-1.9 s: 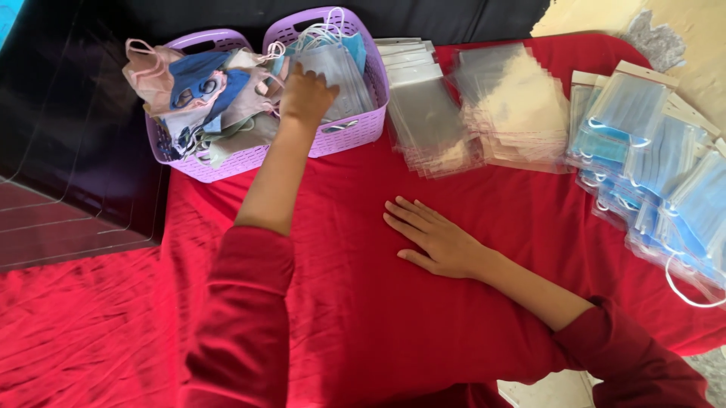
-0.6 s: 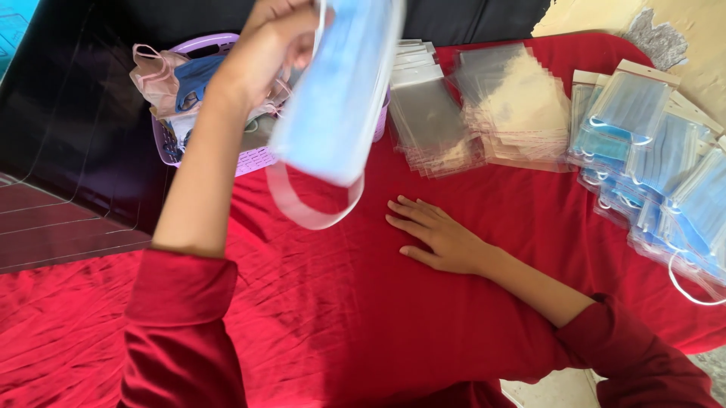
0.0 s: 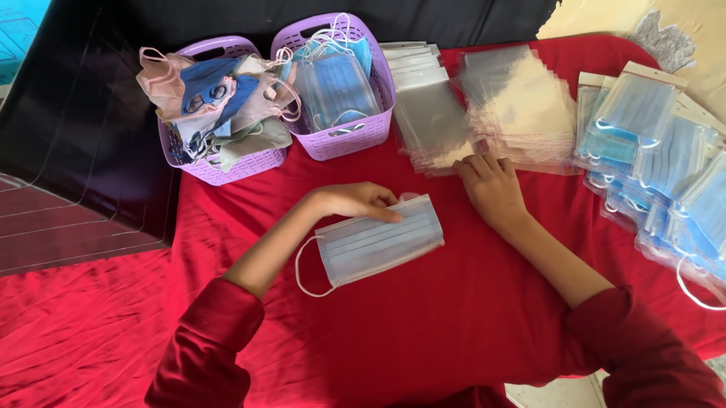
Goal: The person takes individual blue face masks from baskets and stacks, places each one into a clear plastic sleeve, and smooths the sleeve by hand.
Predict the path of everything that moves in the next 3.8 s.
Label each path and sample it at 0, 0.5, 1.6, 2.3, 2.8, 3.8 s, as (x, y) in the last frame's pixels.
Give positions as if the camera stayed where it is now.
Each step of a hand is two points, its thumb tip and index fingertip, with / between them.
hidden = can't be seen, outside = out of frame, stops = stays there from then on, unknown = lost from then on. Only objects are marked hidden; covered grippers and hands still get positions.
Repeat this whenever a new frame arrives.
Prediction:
light blue face mask: (380, 240) (400, 256) (411, 244) (411, 244) (411, 244) (421, 257)
clear plastic sleeve: (434, 118) (433, 118) (438, 135) (337, 281) (336, 308) (346, 290)
left hand: (399, 212)/(399, 211) (420, 229)/(427, 221) (438, 154)/(436, 153) (361, 325)/(355, 278) (350, 274)/(352, 273) (371, 259)/(373, 256)
right hand: (463, 171)/(459, 166) (461, 176)/(462, 170) (476, 175)/(479, 163) (393, 305)/(385, 303) (387, 264)/(376, 236) (391, 238)/(399, 229)

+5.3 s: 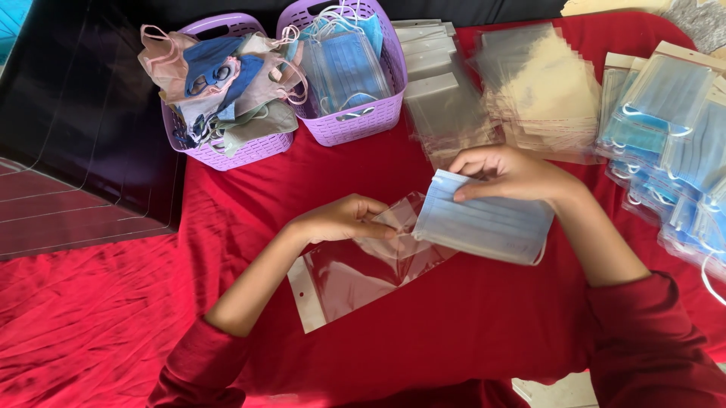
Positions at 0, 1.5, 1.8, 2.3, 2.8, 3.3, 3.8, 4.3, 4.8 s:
light blue face mask: (484, 220) (467, 236) (455, 240) (433, 219) (415, 182) (408, 189) (395, 202) (390, 198) (376, 228)
clear plastic sleeve: (365, 264) (362, 265) (361, 258) (360, 247) (358, 228) (366, 220) (369, 221) (379, 210) (371, 230)
left hand: (396, 235)/(403, 230) (402, 239)/(407, 232) (402, 227)/(405, 228) (401, 209)/(403, 209) (378, 186)/(381, 187) (390, 179)/(393, 176) (393, 183)/(400, 176) (399, 174)/(407, 165) (402, 176)/(396, 142)
right hand: (458, 198)/(445, 186) (430, 221)/(413, 194) (417, 226)/(399, 183) (437, 173)/(427, 139) (445, 162)/(443, 147) (439, 167)/(443, 169) (425, 178)/(421, 168) (438, 166)/(433, 157) (434, 164)/(431, 164)

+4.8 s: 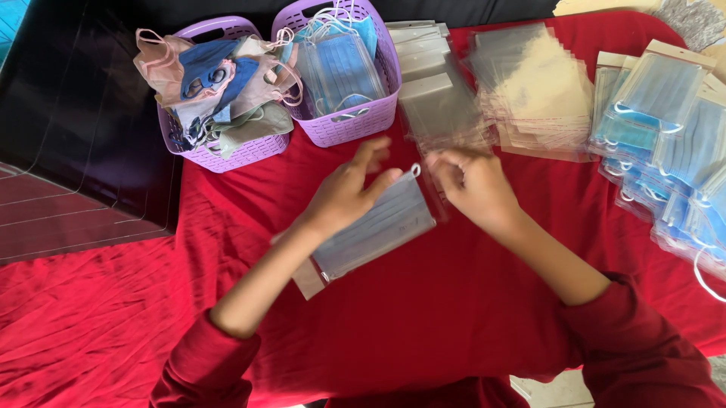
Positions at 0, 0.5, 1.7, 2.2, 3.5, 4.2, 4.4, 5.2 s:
light blue face mask: (370, 228) (362, 213) (705, 140) stops
clear plastic sleeve: (365, 230) (355, 216) (709, 135) stops
light blue face mask: (343, 73) (343, 73) (343, 73) (343, 73) (347, 55) (437, 60) (436, 234) (425, 270)
clear plastic sleeve: (445, 122) (445, 122) (445, 122) (445, 122) (445, 122) (445, 122) (454, 135) (437, 292)
left hand: (396, 176)/(390, 143) (375, 227)/(354, 192) (376, 229)/(372, 197) (375, 227)/(370, 192) (320, 80)/(327, 69) (395, 57)/(402, 58) (425, 203)/(433, 196) (439, 217)/(435, 232)
right hand: (428, 164)/(425, 165) (382, 227)/(372, 190) (721, 161)/outside (418, 238)/(404, 201) (399, 256)/(381, 227) (487, 164)/(502, 148) (490, 168)/(492, 141) (477, 248)/(468, 260)

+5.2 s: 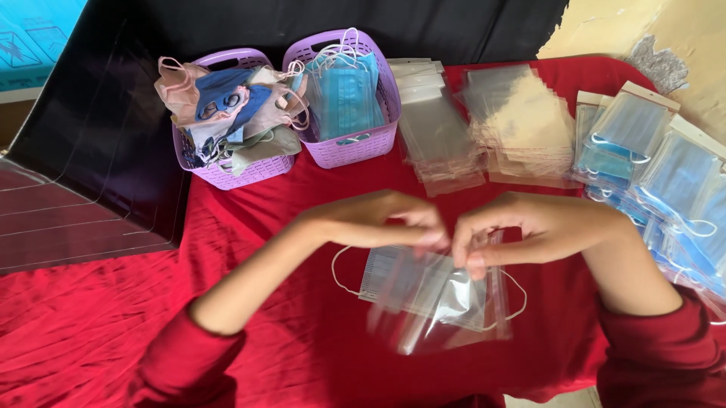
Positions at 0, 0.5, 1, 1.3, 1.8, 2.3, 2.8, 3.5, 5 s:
light blue face mask: (424, 286) (424, 286) (421, 286) (424, 290) (425, 263) (479, 212) (463, 236) (448, 241) (448, 245)
clear plastic sleeve: (440, 297) (337, 324) (313, 279) (309, 283) (336, 287) (343, 273) (349, 269) (352, 268) (356, 271)
left hand: (438, 236)/(433, 251) (383, 272)/(378, 266) (350, 265)/(352, 261) (347, 272)/(350, 268) (374, 259)/(376, 252) (376, 241)/(374, 242) (393, 240)/(391, 241) (396, 240)/(401, 240) (399, 245)/(397, 244)
right hand: (472, 265)/(464, 276) (395, 253)/(393, 254) (393, 249)/(395, 241) (390, 258)/(391, 253) (401, 228)/(398, 224) (465, 179)/(461, 171) (438, 204)/(436, 202) (423, 216)/(420, 206) (416, 226)/(409, 215)

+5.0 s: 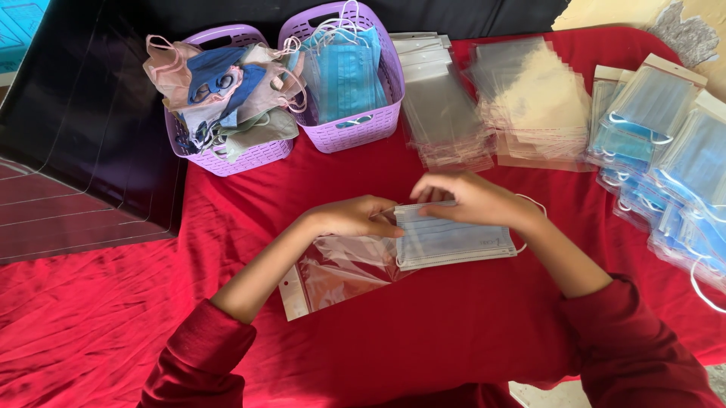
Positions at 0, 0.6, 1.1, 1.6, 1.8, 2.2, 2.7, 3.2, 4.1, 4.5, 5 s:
light blue face mask: (455, 233) (429, 211) (425, 203) (419, 219) (408, 223) (392, 226) (391, 215) (391, 227) (400, 240) (564, 133) outside
clear plastic sleeve: (356, 264) (352, 256) (353, 255) (366, 251) (370, 245) (374, 238) (378, 226) (385, 230) (393, 241) (557, 119) outside
left hand: (403, 232)/(401, 230) (392, 221)/(402, 207) (388, 221)/(400, 208) (402, 216)/(407, 209) (407, 216)/(413, 206) (410, 205)/(413, 192) (418, 194)/(420, 173) (418, 189)/(405, 136) (400, 248)/(394, 201) (406, 259)/(415, 227) (405, 250)/(410, 217)
right hand: (421, 212)/(413, 201) (480, 142)/(475, 125) (454, 176)/(459, 150) (449, 192)/(448, 181) (439, 199)/(439, 185) (425, 197)/(433, 174) (445, 179)/(440, 159) (447, 181)/(445, 173) (406, 227)/(403, 207) (615, 149)/(613, 134) outside

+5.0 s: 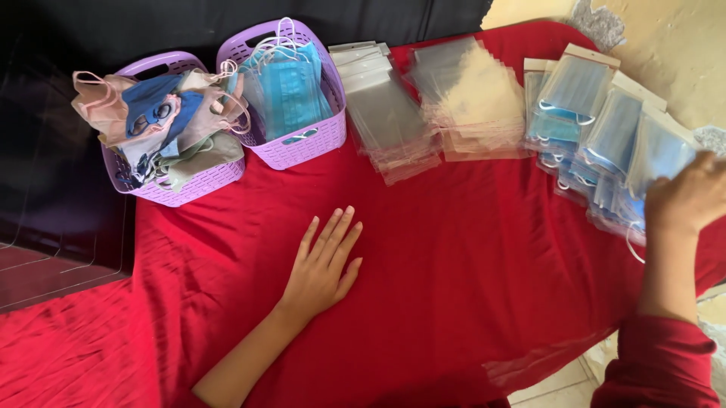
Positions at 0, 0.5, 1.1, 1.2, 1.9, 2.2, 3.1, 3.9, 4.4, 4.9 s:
turquoise face mask: (292, 96) (292, 96) (293, 93) (293, 88) (369, 134) (371, 278) stops
clear plastic sleeve: hidden hidden (387, 114) (387, 114) (392, 116) (394, 116) (390, 128) (321, 225) (299, 294) (288, 294)
left hand: (360, 256)/(360, 224) (342, 207)/(338, 169) (279, 116)/(270, 107) (273, 109)/(264, 95) (326, 106)/(334, 101) (358, 216)/(355, 214) (386, 145)/(389, 149) (341, 237)/(350, 224) (240, 312)/(257, 296) (320, 295)/(316, 248)
right hand: (664, 178)/(703, 157) (369, 242)/(355, 207) (355, 258)/(338, 222) (356, 257)/(339, 222) (411, 179)/(418, 170) (421, 162)/(418, 162) (419, 176)/(421, 143) (389, 228)/(381, 229) (355, 268)/(341, 276) (352, 266)/(331, 278)

